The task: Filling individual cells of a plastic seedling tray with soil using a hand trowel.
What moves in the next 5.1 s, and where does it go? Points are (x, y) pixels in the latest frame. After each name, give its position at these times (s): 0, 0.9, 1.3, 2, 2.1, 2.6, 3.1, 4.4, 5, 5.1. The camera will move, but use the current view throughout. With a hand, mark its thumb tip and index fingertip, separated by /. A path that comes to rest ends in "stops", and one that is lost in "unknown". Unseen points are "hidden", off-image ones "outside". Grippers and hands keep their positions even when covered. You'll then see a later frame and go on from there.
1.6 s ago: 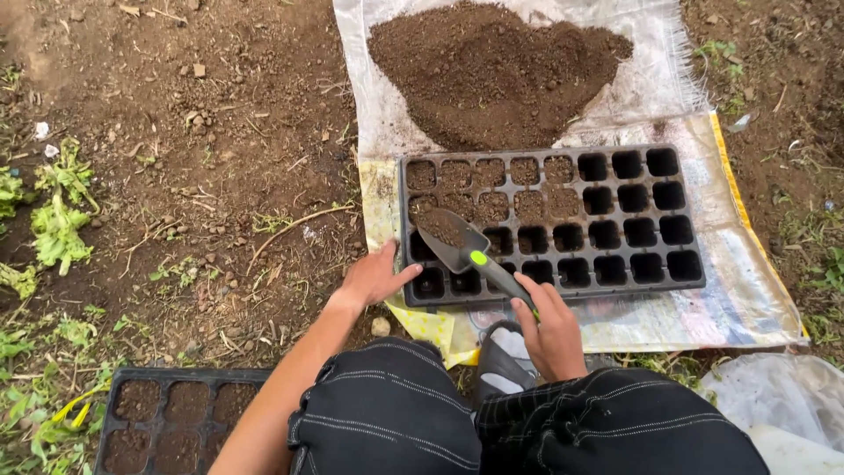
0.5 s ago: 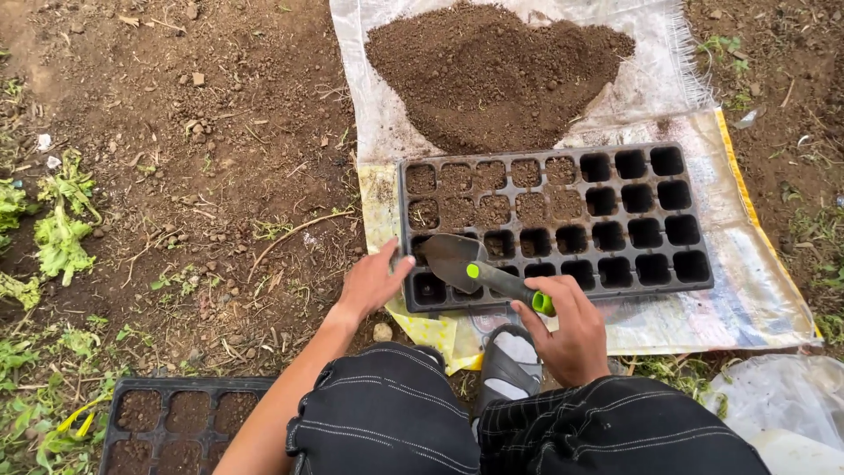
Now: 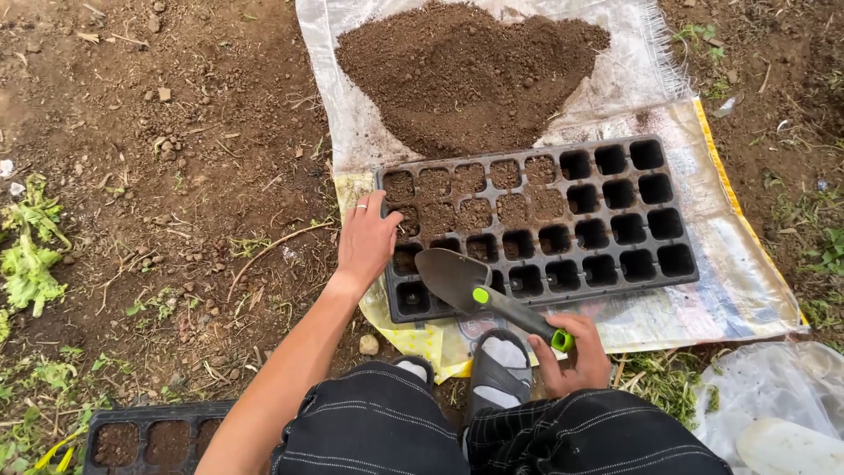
grey hand trowel with green accents: (481, 296) (474, 301) (522, 258) (610, 74) (591, 74) (548, 90) (538, 117) (473, 302) (459, 274) (452, 271)
left hand: (390, 226)/(393, 227) (374, 219)/(379, 215) (395, 250)/(381, 249) (402, 254)/(382, 261) (403, 254)/(381, 259) (404, 252)/(382, 258) (396, 250)/(383, 254) (391, 266)/(381, 254) (391, 268)/(383, 263) (391, 267)/(383, 263)
right hand: (533, 336)/(548, 320) (524, 348)/(538, 337) (554, 325)/(550, 303) (603, 124)/(619, 104) (589, 121)/(601, 100) (551, 131)/(562, 111) (556, 168)/(558, 148) (518, 349)/(509, 314) (492, 292)/(500, 269) (485, 285)/(489, 260)

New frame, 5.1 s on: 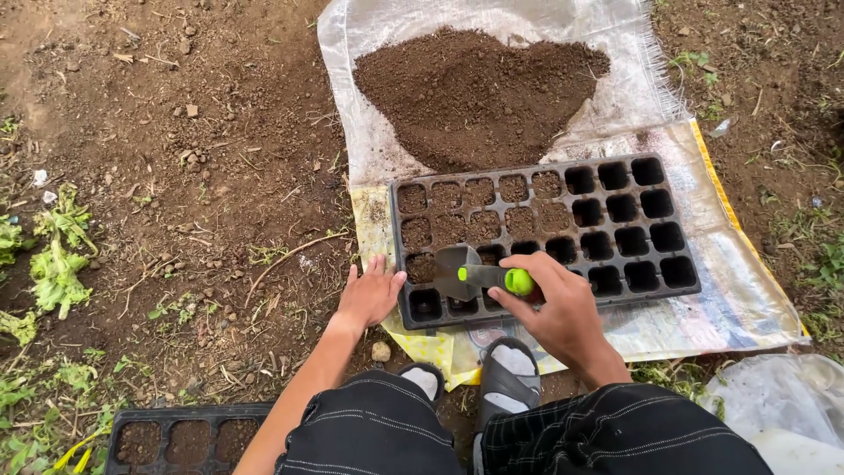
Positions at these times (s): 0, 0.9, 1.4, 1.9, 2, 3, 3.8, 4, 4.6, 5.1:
grey hand trowel with green accents: (467, 274) (552, 236) (588, 143) (516, 131) (503, 117) (496, 298) (485, 303) (488, 304) (519, 298) (527, 298)
right hand: (498, 288)/(502, 264) (620, 269)/(627, 260) (613, 181)/(620, 169) (535, 173)/(541, 157) (520, 156)/(525, 143) (551, 344)/(543, 316) (542, 344)/(536, 316) (545, 345)/(538, 318) (578, 338)/(576, 310) (584, 353)/(593, 323)

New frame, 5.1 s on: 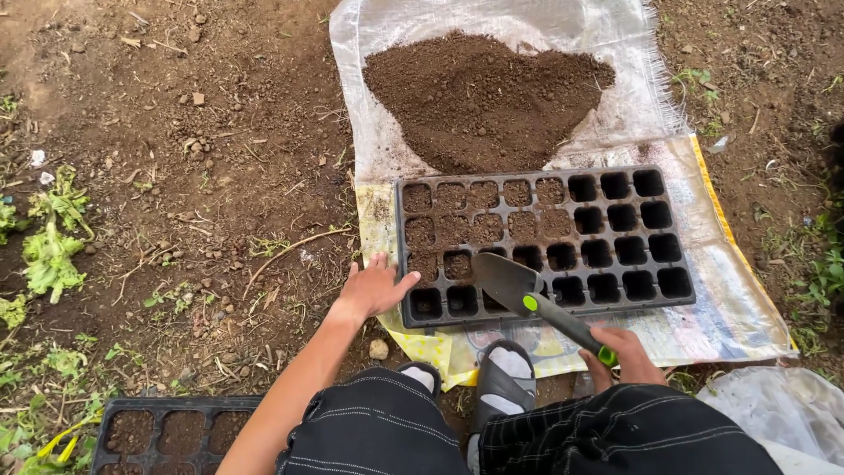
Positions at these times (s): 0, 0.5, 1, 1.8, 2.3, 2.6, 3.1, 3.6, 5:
grey hand trowel with green accents: (530, 301) (534, 317) (445, 290) (455, 251) (425, 248) (478, 228) (474, 205) (483, 218) (528, 255)
left hand: (420, 273)/(396, 267) (419, 276)/(399, 267) (392, 278)/(389, 276) (387, 280)/(399, 279) (390, 278)/(401, 277) (391, 278)/(393, 267) (389, 279)/(397, 276) (394, 278)/(397, 274) (389, 284)/(397, 278)
right hand: (584, 357)/(594, 327) (552, 372)/(567, 341) (481, 325)/(470, 308) (488, 286)/(482, 271) (461, 280)/(449, 270) (509, 265)/(499, 260) (502, 240)/(490, 238) (513, 257)/(503, 251) (541, 298)/(542, 286)

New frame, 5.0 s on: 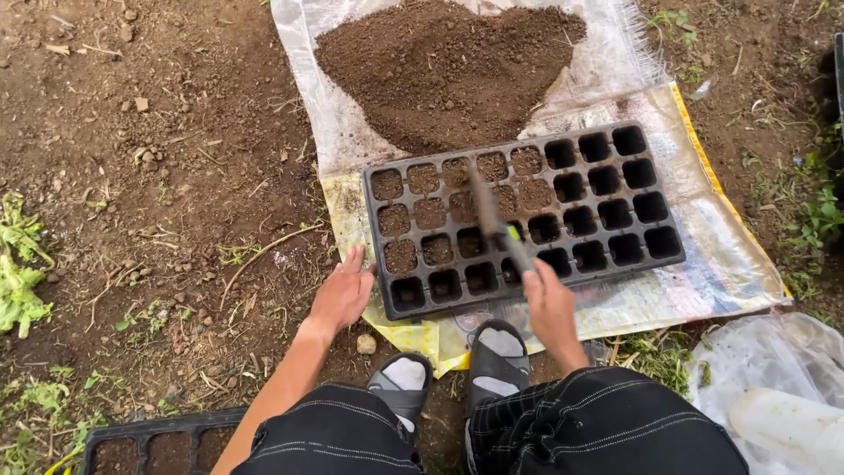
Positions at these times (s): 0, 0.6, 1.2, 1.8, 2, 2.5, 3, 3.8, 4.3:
grey hand trowel with green accents: (504, 232) (564, 223) (549, 224) (556, 195) (544, 194) (579, 117) (565, 92) (480, 110) (473, 92)
left hand: (364, 278)/(374, 270) (367, 280)/(375, 272) (368, 279)/(378, 269) (373, 289)/(378, 267) (377, 295)/(376, 266) (372, 289)/(375, 263) (375, 302)/(378, 263) (376, 299)/(378, 265) (373, 288)/(375, 266)
right hand: (521, 276)/(522, 262) (587, 266)/(583, 258) (572, 267)/(566, 259) (580, 237)/(571, 231) (575, 236)/(562, 232) (587, 163)/(604, 147) (580, 133)/(587, 115) (490, 149)/(495, 144) (486, 123)/(491, 116)

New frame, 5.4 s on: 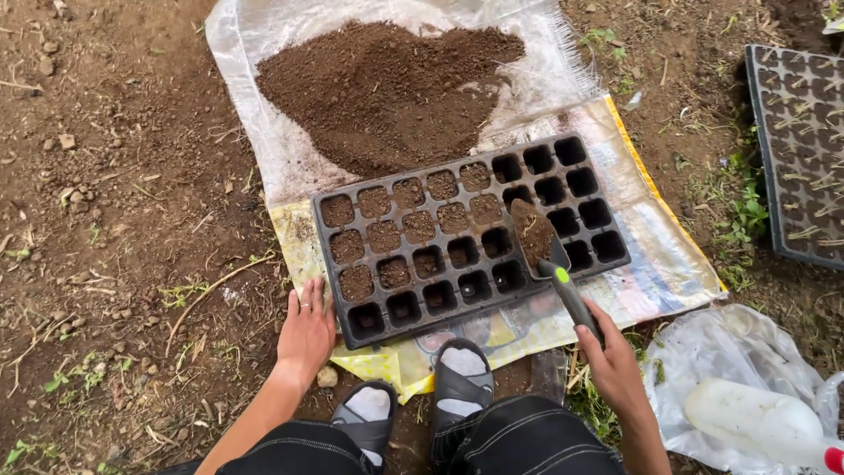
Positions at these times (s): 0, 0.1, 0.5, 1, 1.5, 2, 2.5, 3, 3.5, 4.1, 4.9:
grey hand trowel with green accents: (559, 273) (564, 272) (556, 226) (557, 211) (557, 199) (564, 192) (543, 224) (545, 210) (563, 226) (589, 168) (409, 140)
left hand: (327, 325)/(333, 293) (326, 324)/(334, 294) (332, 326)/(331, 297) (337, 332)/(331, 299) (317, 329)/(333, 295) (324, 331)/(334, 295) (321, 332)/(334, 296) (339, 337)/(330, 299) (340, 337)/(331, 299) (326, 336)/(333, 294) (337, 332)/(333, 290)
right hand: (581, 329)/(582, 299) (583, 327)/(584, 297) (575, 269)/(579, 249) (585, 243)/(585, 226) (588, 226)/(591, 211) (601, 213)/(599, 199) (561, 270)/(566, 247) (564, 256)/(568, 234) (579, 274)/(579, 257) (620, 176)/(619, 175) (430, 178)/(430, 155)

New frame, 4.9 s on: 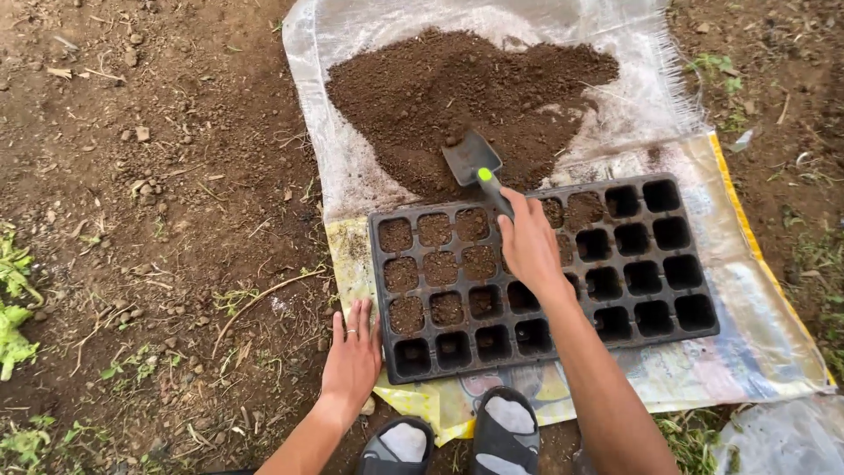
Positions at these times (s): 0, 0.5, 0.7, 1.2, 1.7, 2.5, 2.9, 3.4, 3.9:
grey hand trowel with green accents: (484, 174) (487, 169) (521, 191) (653, 269) (680, 266) (689, 245) (731, 234) (714, 249) (692, 248)
left hand: (380, 364)/(382, 319) (370, 371)/(383, 322) (373, 369)/(383, 322) (368, 361)/(381, 322) stops
right hand: (502, 218)/(505, 192) (507, 216)/(508, 192) (543, 243)/(544, 216) (672, 334)/(680, 305) (711, 319)/(716, 298) (727, 276)/(738, 267) (788, 261)/(804, 246) (777, 297)/(785, 279) (748, 290)/(756, 271)

